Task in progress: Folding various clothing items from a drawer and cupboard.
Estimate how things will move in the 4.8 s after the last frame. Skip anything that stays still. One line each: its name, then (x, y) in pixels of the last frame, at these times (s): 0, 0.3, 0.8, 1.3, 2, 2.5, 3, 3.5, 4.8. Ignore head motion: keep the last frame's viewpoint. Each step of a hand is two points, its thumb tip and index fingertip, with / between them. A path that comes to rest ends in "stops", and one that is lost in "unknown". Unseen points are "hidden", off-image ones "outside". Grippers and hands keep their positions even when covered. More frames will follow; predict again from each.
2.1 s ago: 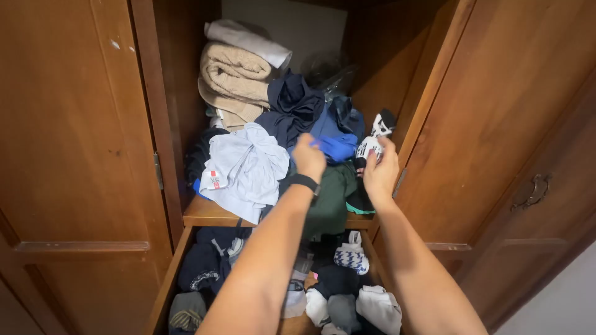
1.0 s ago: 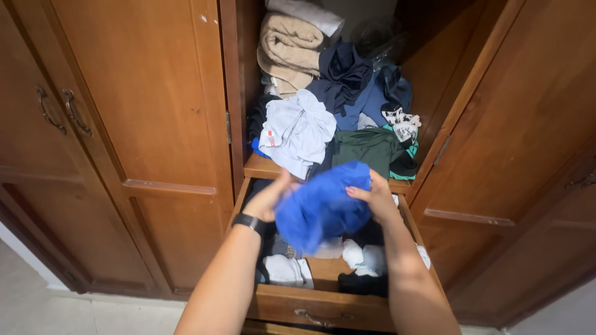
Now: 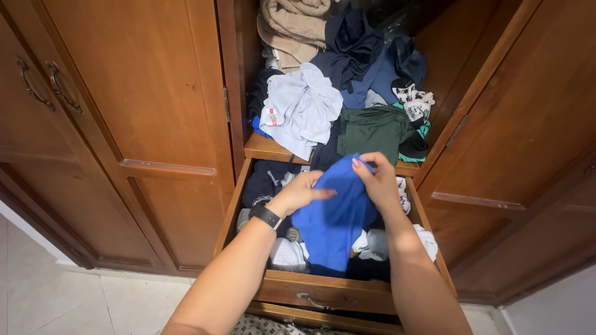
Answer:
royal blue boxer briefs: (334, 212) (310, 207) (333, 209) (331, 208) (344, 212) (341, 224) (342, 218) (326, 205) (332, 223)
left hand: (333, 192)/(338, 186) (319, 171)/(331, 179) (302, 156)/(324, 168) (312, 175)/(320, 168) (338, 204)/(335, 181) (327, 198)/(326, 180) (317, 193)/(314, 188) (286, 158)/(279, 157) (324, 201)/(342, 178)
right hand: (356, 162)/(360, 160) (344, 182)/(340, 149) (366, 162)/(374, 153) (358, 173)/(361, 153) (371, 157)/(369, 157) (352, 175)/(349, 175) (368, 165)/(361, 169) (360, 199)/(352, 184) (356, 194)/(346, 183)

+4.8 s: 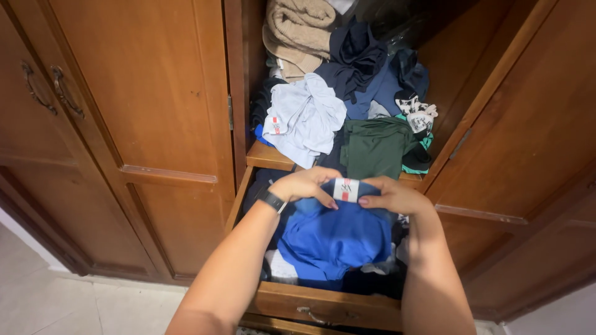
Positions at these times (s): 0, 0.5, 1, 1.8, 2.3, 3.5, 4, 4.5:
royal blue boxer briefs: (335, 233) (312, 232) (320, 226) (327, 221) (353, 167) (334, 221) stops
left hand: (328, 210)/(346, 188) (324, 178)/(326, 172) (325, 173)/(330, 170) (321, 191)/(322, 184) (328, 143)/(319, 112) (340, 197)/(342, 183) (333, 185)/(334, 181) (337, 185)/(329, 177)
right hand: (359, 204)/(350, 193) (346, 191)/(338, 182) (345, 188)/(344, 173) (365, 195)/(362, 191) (396, 153)/(399, 142) (369, 187)/(373, 185) (368, 185)/(368, 184) (350, 192)/(349, 182)

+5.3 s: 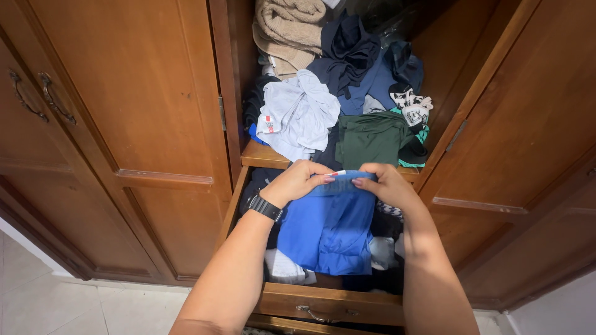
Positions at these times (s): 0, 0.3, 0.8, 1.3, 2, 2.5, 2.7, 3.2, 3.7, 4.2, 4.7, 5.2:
left hand: (333, 180)/(336, 176) (333, 196)/(332, 186) (319, 200)/(321, 185) (305, 184)/(315, 181) (322, 179)/(332, 162) (331, 189)/(339, 169) (329, 188)/(339, 171) (327, 170)/(332, 175) (328, 188)/(324, 181) (329, 187)/(327, 181) (331, 199)/(329, 182) (336, 192)/(337, 180)
right hand: (355, 183)/(356, 185) (342, 207)/(340, 182) (344, 199)/(347, 194) (344, 206)/(334, 201) (340, 194)/(336, 183) (344, 189)/(352, 164) (347, 193)/(356, 152) (350, 179)/(360, 161) (348, 183)/(351, 170) (346, 183)/(354, 176) (342, 190)/(344, 182) (350, 192)/(354, 171)

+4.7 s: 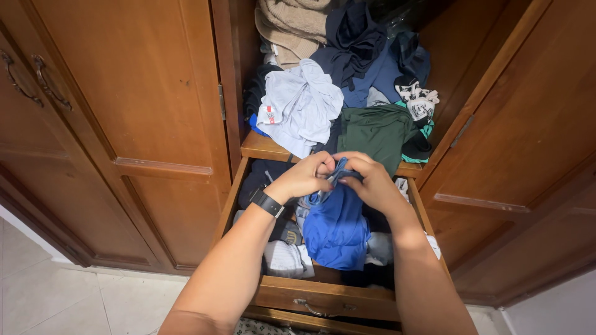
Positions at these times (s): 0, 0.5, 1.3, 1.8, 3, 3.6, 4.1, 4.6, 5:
royal blue boxer briefs: (335, 221) (333, 218) (363, 151) (372, 121) (328, 198) (332, 202) (338, 208) (338, 208) (347, 205)
left hand: (331, 190)/(329, 173) (336, 182)/(337, 171) (345, 216)/(362, 191) (329, 198)/(334, 187) (266, 179)/(271, 158) (278, 171)/(283, 163) (303, 186)/(300, 184) (304, 193)/(286, 174) (311, 175)/(314, 166)
right hand: (343, 180)/(345, 173) (351, 183)/(356, 161) (380, 62)/(393, 54) (405, 70)/(404, 52) (389, 208)/(376, 203) (389, 206)/(375, 205) (393, 207)/(376, 207) stops

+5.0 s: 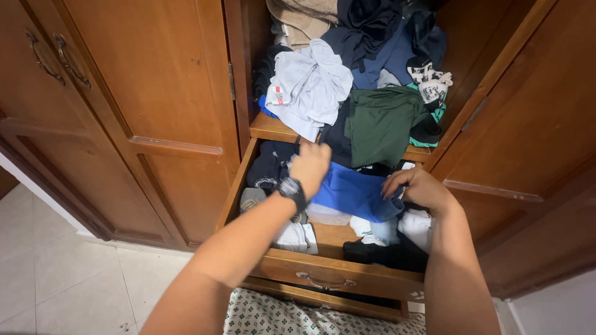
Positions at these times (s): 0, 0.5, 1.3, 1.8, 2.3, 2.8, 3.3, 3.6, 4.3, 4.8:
royal blue boxer briefs: (354, 194) (355, 195) (361, 195) (355, 199) (352, 193) (355, 160) (340, 160) (336, 164) stops
left hand: (318, 162)/(320, 152) (334, 185)/(309, 162) (341, 184)/(342, 171) (350, 195)/(329, 184) (347, 186)/(346, 180) (329, 142)/(338, 143) (339, 150)/(340, 141) (335, 153)/(340, 141) (332, 151)/(338, 139) (336, 154)/(340, 143)
right hand: (403, 201)/(386, 196) (403, 202)/(388, 197) (391, 203)/(381, 198) (393, 204)/(378, 200) (357, 178)/(353, 171) (369, 152)/(368, 151) (357, 160)/(350, 156) (361, 161)/(349, 160) (360, 162)/(346, 148) (353, 162)/(344, 150)

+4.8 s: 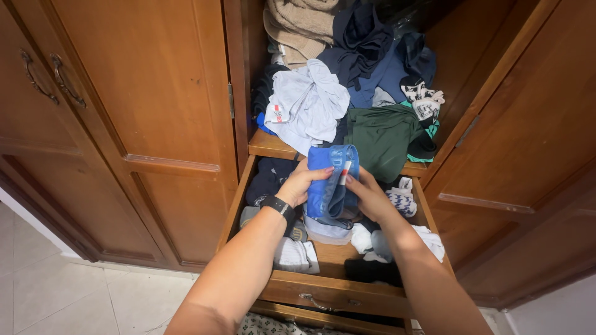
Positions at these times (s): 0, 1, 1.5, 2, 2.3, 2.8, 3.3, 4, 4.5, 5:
royal blue boxer briefs: (332, 181) (345, 168) (346, 169) (345, 168) (345, 167) (341, 172) (331, 184) (353, 174) (349, 170) (358, 169)
left hand: (330, 169)/(333, 158) (357, 188)/(328, 180) (331, 167)/(337, 168) (337, 170)/(330, 169) (330, 174)/(337, 167) (327, 161)/(331, 167) (321, 158)/(329, 160) (326, 166)/(339, 163) (332, 186)/(339, 177) (339, 174)/(347, 162)
right hand: (346, 177)/(337, 165) (345, 181)/(357, 163) (348, 175)/(366, 160) (343, 184)/(349, 169) (352, 179)/(359, 161) (343, 178)/(346, 159) (342, 186)/(338, 167) (364, 168)/(363, 155) (354, 173)/(354, 157) (370, 168)/(366, 155)

